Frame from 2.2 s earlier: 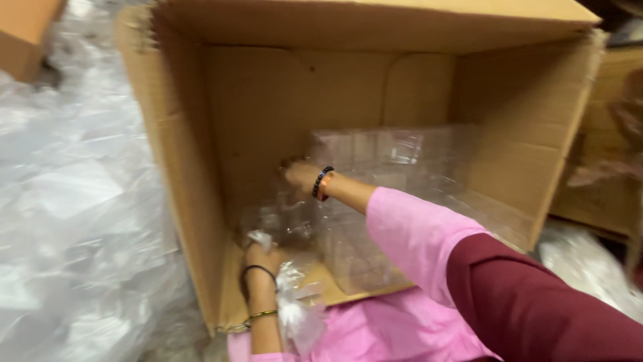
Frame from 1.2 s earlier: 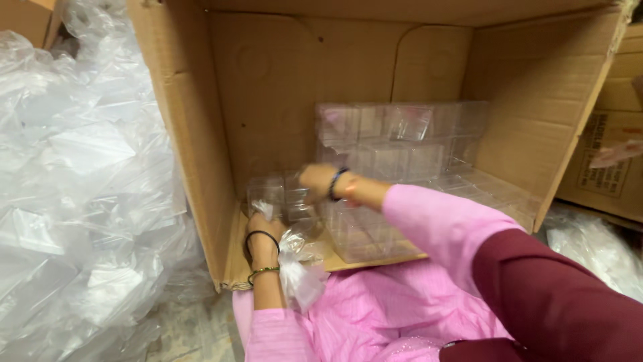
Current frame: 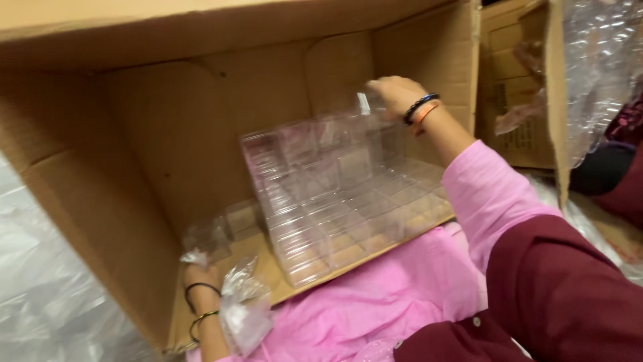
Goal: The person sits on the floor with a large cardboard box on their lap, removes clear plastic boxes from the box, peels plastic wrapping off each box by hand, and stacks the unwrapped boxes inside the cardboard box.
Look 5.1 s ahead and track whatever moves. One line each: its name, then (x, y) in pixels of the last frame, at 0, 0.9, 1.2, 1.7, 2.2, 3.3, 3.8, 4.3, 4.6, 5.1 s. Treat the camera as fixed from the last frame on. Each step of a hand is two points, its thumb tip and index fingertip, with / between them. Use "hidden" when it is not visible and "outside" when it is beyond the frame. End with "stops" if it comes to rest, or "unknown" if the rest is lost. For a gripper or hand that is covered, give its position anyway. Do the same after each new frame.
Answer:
crumpled plastic wrapping: (242, 307) (188, 239) (176, 243) (273, 265) (257, 293) (208, 267) (185, 307) (301, 278) (290, 300) (342, 324)
clear plastic box: (378, 109) (375, 155) stops
clear plastic box: (242, 219) (243, 220) (237, 219) (340, 244) (410, 148) hidden hidden (400, 144) stops
clear plastic box: hidden hidden hidden hidden hidden (323, 128) (329, 118) (393, 270) (380, 282) (376, 309)
left hand: (211, 258)/(205, 248) (244, 210)/(232, 206) (235, 207)/(213, 208) (325, 275)/(301, 248) (243, 213)/(232, 209) (229, 252)/(223, 246) (217, 287)/(212, 285) (332, 275)/(321, 249) (322, 298)/(320, 297) (368, 337)/(350, 277)
right hand: (380, 122)/(368, 96) (454, 253)/(453, 244) (448, 258)/(452, 254) (364, 267)/(359, 205) (408, 147)/(422, 118) (321, 140)/(307, 108) (334, 132)/(337, 97) (428, 266)/(391, 235) (436, 257)/(410, 232) (390, 293)/(364, 279)

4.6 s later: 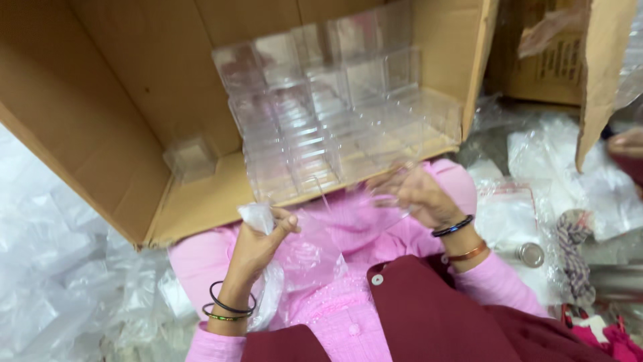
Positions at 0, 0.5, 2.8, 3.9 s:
crumpled plastic wrapping: (259, 223) (294, 248) hidden (276, 286)
clear plastic box: (347, 216) (334, 245) hidden (320, 274)
left hand: (291, 225)/(291, 225) (311, 262)/(313, 208) (291, 255)/(275, 225) (328, 305)/(293, 233)
right hand: (403, 196)/(386, 169) (350, 226)/(332, 212) (313, 307)/(307, 246) (334, 306)/(318, 241)

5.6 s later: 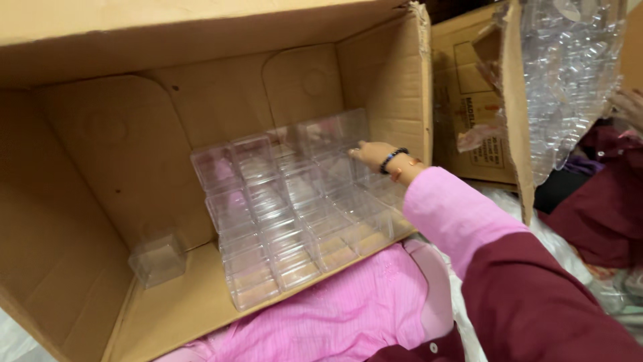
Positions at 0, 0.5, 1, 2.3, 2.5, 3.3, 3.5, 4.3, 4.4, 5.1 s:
clear plastic box: (366, 162) (366, 162) (369, 170) outside outside outside outside outside outside outside
right hand: (373, 160)/(354, 153) (371, 149)/(361, 129) (384, 185)/(376, 148) outside/(322, 342) outside outside outside outside outside outside/(304, 357)

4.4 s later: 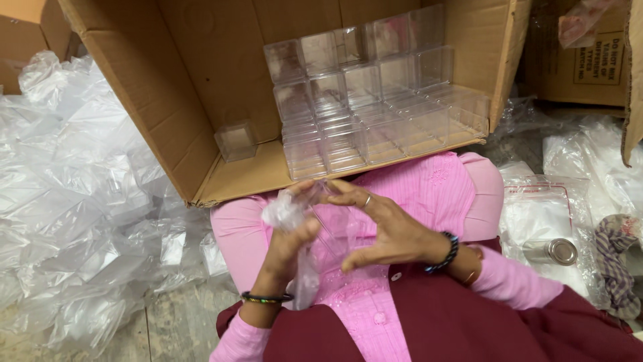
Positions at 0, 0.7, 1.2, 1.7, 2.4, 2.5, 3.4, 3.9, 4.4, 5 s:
crumpled plastic wrapping: (286, 216) (287, 228) (299, 262) (287, 269) (262, 226) (260, 227) (240, 238) (238, 216) (263, 230) (272, 231)
clear plastic box: (330, 221) (327, 219) (306, 210) (329, 229) (432, 78) (433, 77) hidden hidden (431, 74) (431, 74)
clear plastic box: (354, 45) (354, 45) (354, 45) (354, 45) (354, 45) (354, 45) (313, 136) (279, 214) (304, 212) (312, 218)
left hand: (315, 228)/(312, 186) (341, 245)/(308, 185) (281, 192)/(295, 184) (303, 200)/(320, 204) (239, 205)/(236, 209) unknown
right hand: (349, 269)/(330, 202) (350, 258)/(334, 202) (336, 221)/(325, 197) (346, 259)/(334, 214) (418, 86)/(446, 46) (420, 90)/(449, 49) unknown

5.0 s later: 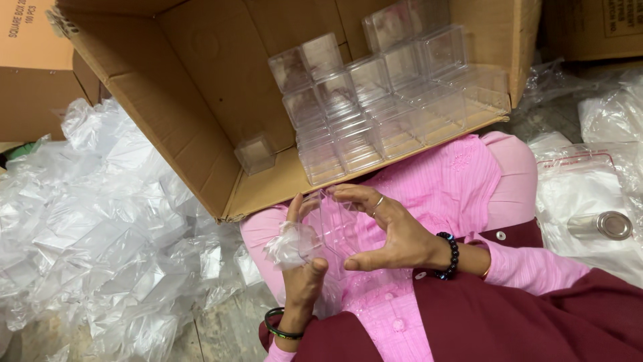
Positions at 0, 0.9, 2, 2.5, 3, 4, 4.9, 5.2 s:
crumpled plastic wrapping: (292, 244) (298, 240) (300, 251) (300, 246) (286, 237) (294, 220) (293, 246) (292, 254)
clear plastic box: (332, 226) (332, 241) (341, 233) (340, 224) (320, 224) (335, 199) (338, 227) (341, 235)
left hand: (324, 264)/(298, 197) (312, 232)/(320, 203) (358, 268)/(312, 201) (351, 256)/(314, 200) (316, 232)/(295, 200) (322, 225)/(311, 182) (337, 265)/(316, 198) (362, 276)/(325, 204)
right hand: (350, 264)/(339, 195) (363, 278)/(336, 215) (364, 266)/(344, 212) (355, 259)/(341, 211) (350, 261)/(333, 212) (352, 212)/(339, 176) (361, 259)/(358, 203) (373, 277)/(366, 210)

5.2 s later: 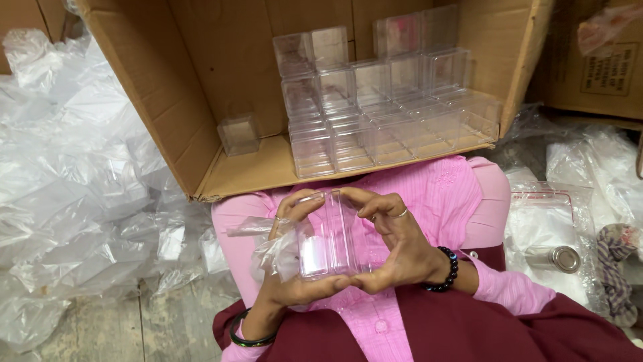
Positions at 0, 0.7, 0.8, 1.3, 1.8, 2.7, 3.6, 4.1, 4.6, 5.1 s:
crumpled plastic wrapping: (276, 249) (280, 254) (284, 245) (282, 226) (269, 221) (220, 227) (229, 146) (232, 119) (257, 105) (270, 150)
clear plastic box: (331, 236) (327, 240) (326, 235) (330, 227) (313, 217) (276, 252) (408, 89) hidden hidden hidden
clear plastic box: (293, 54) (293, 54) (293, 54) (293, 54) (293, 54) (293, 54) (293, 54) (289, 52) (287, 35) (320, 96)
clear plastic box: (330, 47) (330, 47) (330, 47) (330, 47) (330, 47) (330, 47) (330, 47) (325, 40) (322, 2) (360, 77)
left hand: (347, 281)/(319, 202) (348, 283)/(323, 207) (340, 269)/(319, 199) (313, 223)/(302, 192) (310, 221)/(291, 189) (240, 239)/(270, 222) (260, 180)/(266, 172) (284, 70)/(266, 87) (288, 49)/(270, 63) (324, 114)/(305, 118)
right hand: (354, 283)/(360, 214) (353, 284)/(353, 219) (346, 285)/(340, 216) (353, 264)/(332, 208) (337, 246)/(320, 196) (344, 254)/(322, 231) (413, 98)/(398, 73) (329, 66)/(341, 33) (322, 43)/(327, 2) (363, 114)/(366, 77)

